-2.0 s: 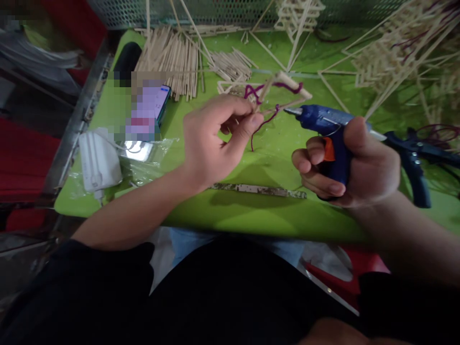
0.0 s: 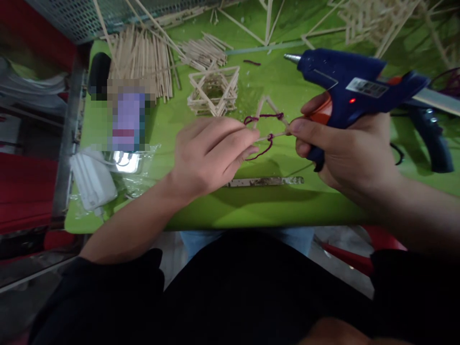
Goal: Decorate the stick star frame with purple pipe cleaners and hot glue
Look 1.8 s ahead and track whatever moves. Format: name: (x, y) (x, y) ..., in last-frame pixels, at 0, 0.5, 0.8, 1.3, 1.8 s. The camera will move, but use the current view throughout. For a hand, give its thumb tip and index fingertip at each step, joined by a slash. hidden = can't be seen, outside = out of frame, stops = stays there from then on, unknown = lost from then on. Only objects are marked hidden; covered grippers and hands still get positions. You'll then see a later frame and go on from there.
blue hot glue gun: (349, 84) (407, 54) (374, 90) (334, 132) (334, 134)
small stick triangle with purple string: (267, 122) (251, 85) (250, 72) (259, 91) (260, 93)
left hand: (254, 148)/(262, 141) (232, 115)/(230, 105) (229, 109)/(224, 109) (244, 114)/(236, 124) (245, 119)/(237, 122)
right hand: (281, 123)/(308, 115) (346, 80)/(328, 100) unknown

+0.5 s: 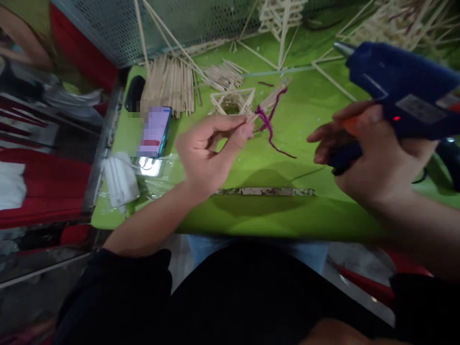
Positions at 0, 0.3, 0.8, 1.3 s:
blue hot glue gun: (404, 88) (377, 115) (342, 148) (342, 150)
small stick triangle with purple string: (269, 108) (269, 99) (275, 113) (276, 115)
left hand: (251, 131)/(250, 123) (250, 127)/(244, 126) (262, 130)/(252, 138) (263, 134)/(254, 136)

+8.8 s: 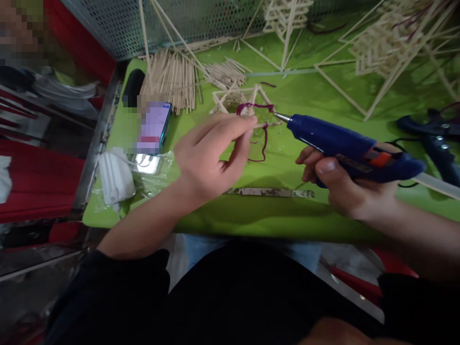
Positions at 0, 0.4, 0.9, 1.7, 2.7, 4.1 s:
blue hot glue gun: (344, 146) (362, 93) (316, 108) (316, 113) stops
small stick triangle with purple string: (259, 109) (254, 96) (257, 93) (275, 130) (282, 157) (293, 162)
left hand: (248, 131)/(253, 123) (236, 112)/(235, 103) (234, 111)/(240, 101) (261, 148)/(277, 150) (265, 162)/(270, 168) (271, 169)/(276, 172)
right hand: (310, 164)/(306, 171) (369, 88)/(358, 97) (319, 107)/(333, 119) (287, 179)/(294, 181) (322, 130)/(311, 125) (303, 158)/(302, 157)

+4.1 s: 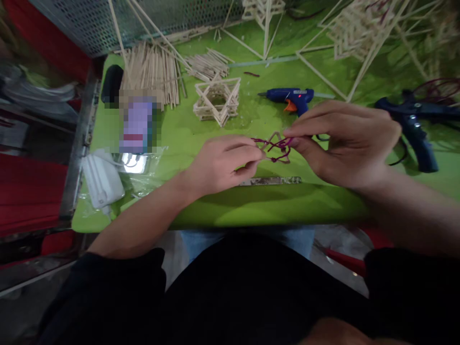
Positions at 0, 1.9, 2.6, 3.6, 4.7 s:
small stick triangle with purple string: (275, 149) (278, 133) (249, 102) (272, 138) (200, 63)
left hand: (257, 158)/(261, 160) (255, 150)/(262, 152) (221, 126)/(223, 115) (256, 145)/(254, 144) (175, 85)/(168, 75)

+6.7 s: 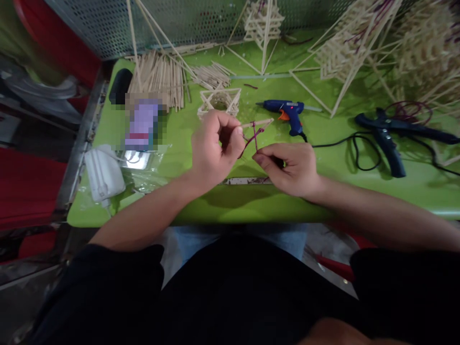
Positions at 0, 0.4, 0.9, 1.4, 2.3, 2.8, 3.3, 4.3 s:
small stick triangle with purple string: (254, 127) (252, 131) (258, 144) (266, 162) (269, 168) (260, 136) (258, 114) (263, 126)
left hand: (244, 130)/(236, 131) (244, 130)/(236, 136) (243, 143)/(243, 144) (246, 158)/(252, 160) (252, 162)/(252, 166) (242, 142)/(245, 142) (245, 132)/(246, 137) (264, 138)/(252, 151)
right hand: (257, 157)/(257, 167) (259, 162)/(258, 169) (269, 160)/(270, 168) (285, 142)/(285, 150) (284, 128)/(281, 139) (281, 143)/(286, 150) (259, 158)/(263, 155) (276, 135)/(276, 148)

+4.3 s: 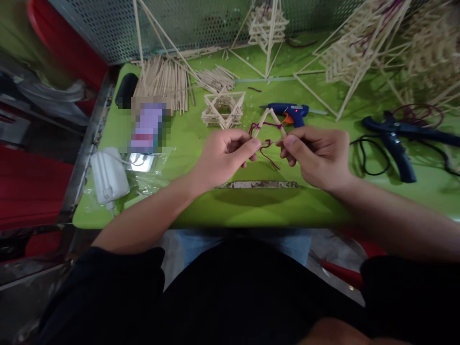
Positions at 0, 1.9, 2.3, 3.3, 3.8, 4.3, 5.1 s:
small stick triangle with purple string: (268, 130) (174, 58) (115, 11) (202, 110) (209, 112) (205, 98) (247, 112)
layered stick star frame: (224, 110) (224, 110) (224, 110) (270, 85) (266, 90) (261, 98) (250, 128)
left hand: (269, 143)/(257, 155) (167, 63)/(190, 84) (120, 34)/(147, 59) (199, 115)/(193, 120) (202, 115)/(199, 123) (202, 98)/(196, 109) (232, 103)/(228, 124)
right hand: (282, 139)/(280, 152) (282, 270)/(279, 263) (246, 168)/(245, 154) (266, 118)/(276, 96) (261, 122)/(271, 101) (258, 126)/(267, 107) (242, 156)/(247, 98)

